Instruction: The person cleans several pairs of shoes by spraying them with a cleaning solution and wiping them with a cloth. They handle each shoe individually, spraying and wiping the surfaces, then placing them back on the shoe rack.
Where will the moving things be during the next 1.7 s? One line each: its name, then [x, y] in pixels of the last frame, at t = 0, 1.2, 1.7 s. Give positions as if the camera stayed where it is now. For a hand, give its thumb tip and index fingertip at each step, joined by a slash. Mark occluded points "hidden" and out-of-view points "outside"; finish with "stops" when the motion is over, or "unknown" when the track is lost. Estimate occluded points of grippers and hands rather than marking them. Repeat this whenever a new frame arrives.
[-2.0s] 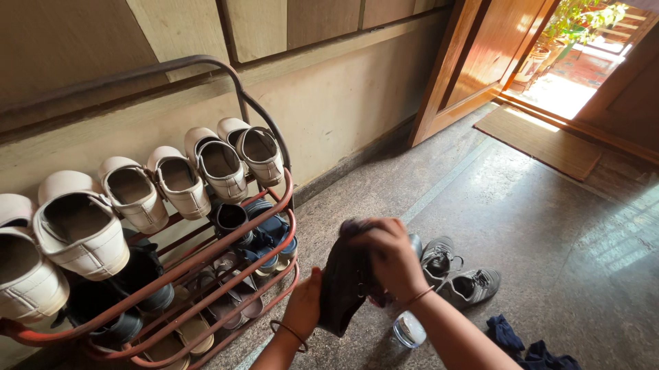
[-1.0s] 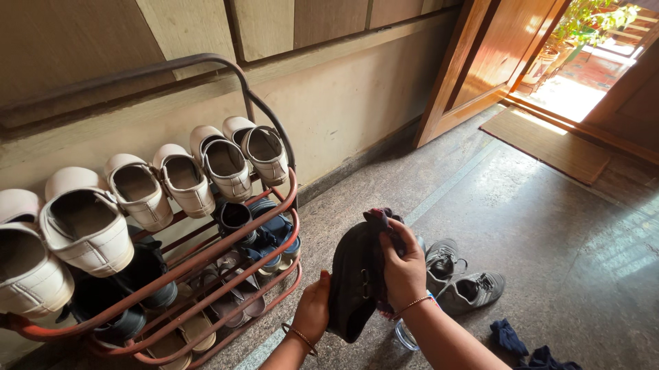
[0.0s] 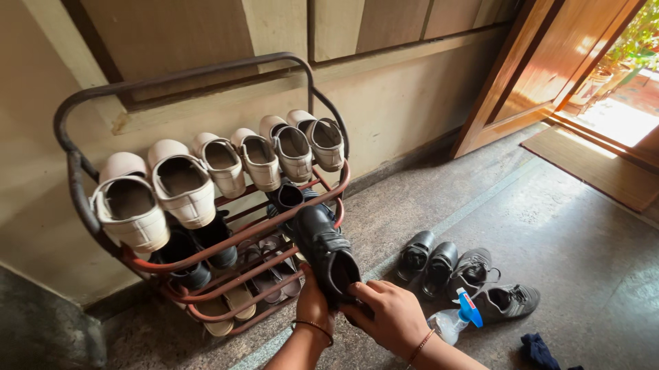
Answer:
black leather buckle shoe: [324, 250] [325, 193] [327, 193]
left hand: [302, 262]/[332, 259] [315, 247]/[315, 247] [313, 246]/[313, 245]
right hand: [343, 312]/[348, 288] [324, 199]/[329, 190] [300, 213]/[311, 208]

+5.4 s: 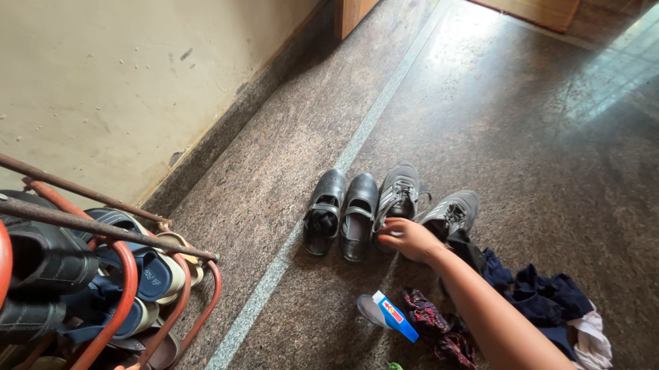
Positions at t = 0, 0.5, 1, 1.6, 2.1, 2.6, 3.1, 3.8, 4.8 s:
black Mary Jane strap shoe: [358, 216] [356, 223] [270, 293] [203, 346] [241, 314] [213, 313] outside outside outside
clear spray bottle with blue nozzle: [384, 312] [384, 312] [384, 312] [384, 312] [379, 335] [351, 368] outside outside outside
right hand: [382, 238]/[383, 230] [347, 233]/[353, 227] [267, 310]/[271, 279] outside [360, 312]/[400, 286] [336, 316]/[357, 278] outside outside outside

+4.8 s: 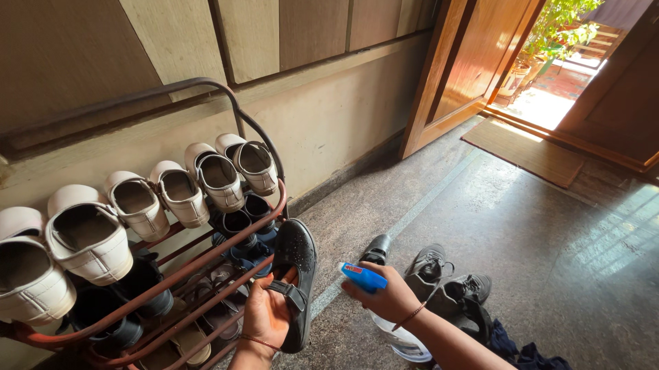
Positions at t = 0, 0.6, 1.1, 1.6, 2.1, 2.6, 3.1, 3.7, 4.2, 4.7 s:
black Mary Jane strap shoe: [295, 280] [294, 273] [300, 264] [311, 281] [306, 293] [308, 294] [304, 292] [305, 288] [310, 282] [311, 272]
clear spray bottle with blue nozzle: [387, 308] [383, 328] [390, 323] [397, 298] [387, 309] [363, 321] [395, 301] [411, 292] [410, 297] [439, 300]
left hand: [270, 274]/[289, 262] [266, 266]/[286, 250] [278, 264]/[297, 255] [329, 290]/[310, 274] [343, 345]/[321, 313] [342, 348]/[328, 313] [338, 343]/[320, 311] [341, 336]/[318, 307] [350, 326]/[321, 293] [339, 290]/[312, 264]
right hand: [342, 289]/[350, 283] [337, 322]/[347, 312] [347, 314]/[352, 305] [358, 283]/[368, 275] [351, 309]/[352, 298] [326, 326]/[340, 316] [358, 304]/[361, 293] [378, 289]/[387, 287] [370, 290]/[371, 279] [400, 281]/[402, 269]

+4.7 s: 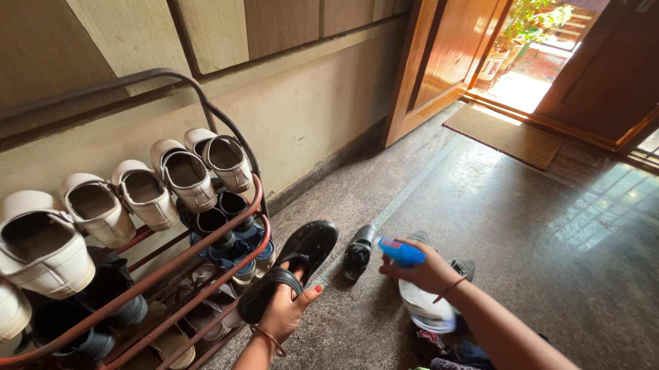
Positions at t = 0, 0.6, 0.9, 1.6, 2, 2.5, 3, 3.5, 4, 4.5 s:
black Mary Jane strap shoe: [290, 269] [287, 251] [297, 255] [301, 262] [305, 271] [273, 304] [325, 271] [292, 281] [272, 278] [265, 283]
dark maroon patterned cloth: [432, 344] [432, 344] [432, 344] [439, 300] [371, 216] [289, 251] [235, 334] [255, 290] [309, 218] [284, 236]
clear spray bottle with blue nozzle: [420, 290] [385, 301] [383, 301] [369, 320] stops
left hand: [319, 286]/[291, 260] [277, 262]/[275, 248] [279, 264]/[284, 257] [290, 271]/[289, 262] [294, 274]/[302, 269] [321, 290]/[316, 268] [321, 295]/[313, 281] [319, 296]/[320, 280] [291, 293]/[284, 267] [278, 285]/[279, 264]
right hand: [382, 272]/[383, 260] [375, 311]/[379, 290] [379, 333]/[381, 290] [437, 309]/[439, 287] [385, 233]/[388, 200] [320, 262]/[298, 253] [262, 339]/[238, 342] [283, 295]/[265, 297] [335, 245]/[311, 230] [305, 257]/[288, 241]

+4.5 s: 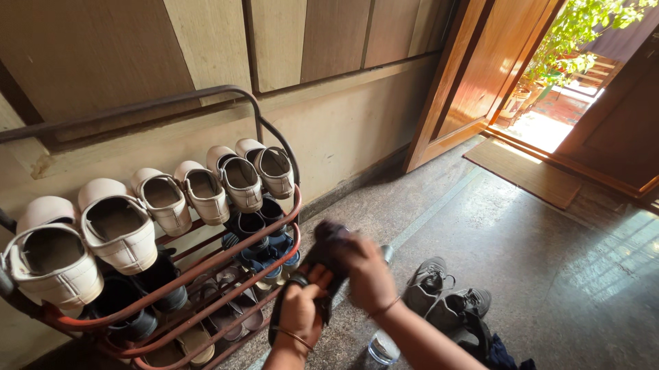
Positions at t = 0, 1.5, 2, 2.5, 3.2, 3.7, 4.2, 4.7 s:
black Mary Jane strap shoe: [305, 286] [315, 257] [330, 258] [340, 261] [352, 280] [344, 298] [341, 299] [355, 296]
dark maroon patterned cloth: [333, 243] [347, 312] [358, 316] [368, 304] [386, 258] [380, 252] [374, 264] [318, 292]
left hand: [316, 289]/[317, 270] [312, 265]/[309, 241] [325, 265]/[324, 243] [334, 266]/[336, 247] [339, 275]/[359, 273] [368, 294]/[373, 290] [376, 305]/[374, 303] [372, 317]/[364, 332]
right hand: [348, 263]/[335, 247] [343, 331]/[345, 304] [355, 329]/[360, 309] [370, 318]/[368, 296] [391, 280]/[383, 259] [396, 275]/[379, 254] [385, 274]/[370, 267] [336, 295]/[319, 291]

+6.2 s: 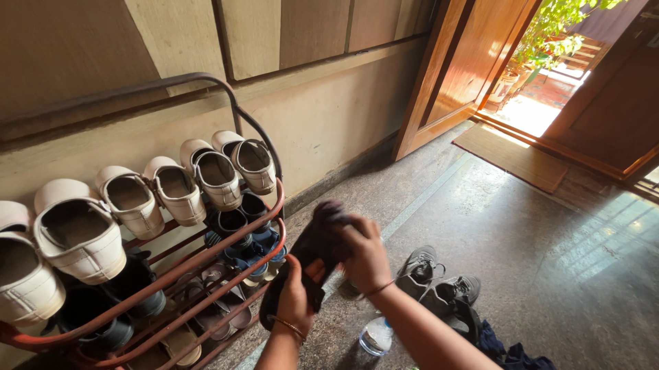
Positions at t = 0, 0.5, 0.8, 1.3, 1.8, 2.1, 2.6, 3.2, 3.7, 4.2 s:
black Mary Jane strap shoe: [304, 267] [303, 258] [306, 262] [324, 261] [309, 253] [314, 259] [309, 251] [311, 259] [330, 274] [329, 298]
dark maroon patterned cloth: [332, 224] [329, 270] [340, 251] [312, 263] [341, 285] [344, 255] [335, 325] [341, 287] [351, 244] [340, 246]
left hand: [286, 256]/[319, 251] [260, 260]/[302, 243] [254, 266]/[303, 245] [272, 265]/[322, 253] [251, 268]/[297, 248] [257, 264]/[311, 236] [255, 263]/[295, 232] [258, 266]/[304, 238] [288, 268]/[338, 252] [311, 280]/[347, 274]
right hand: [340, 254]/[331, 231] [333, 286]/[329, 259] [337, 279]/[335, 257] [330, 291]/[312, 266] [357, 304]/[340, 280] [356, 281]/[347, 251] [341, 352]/[332, 322] [352, 304]/[340, 275] [367, 259]/[353, 242] [356, 257]/[342, 244]

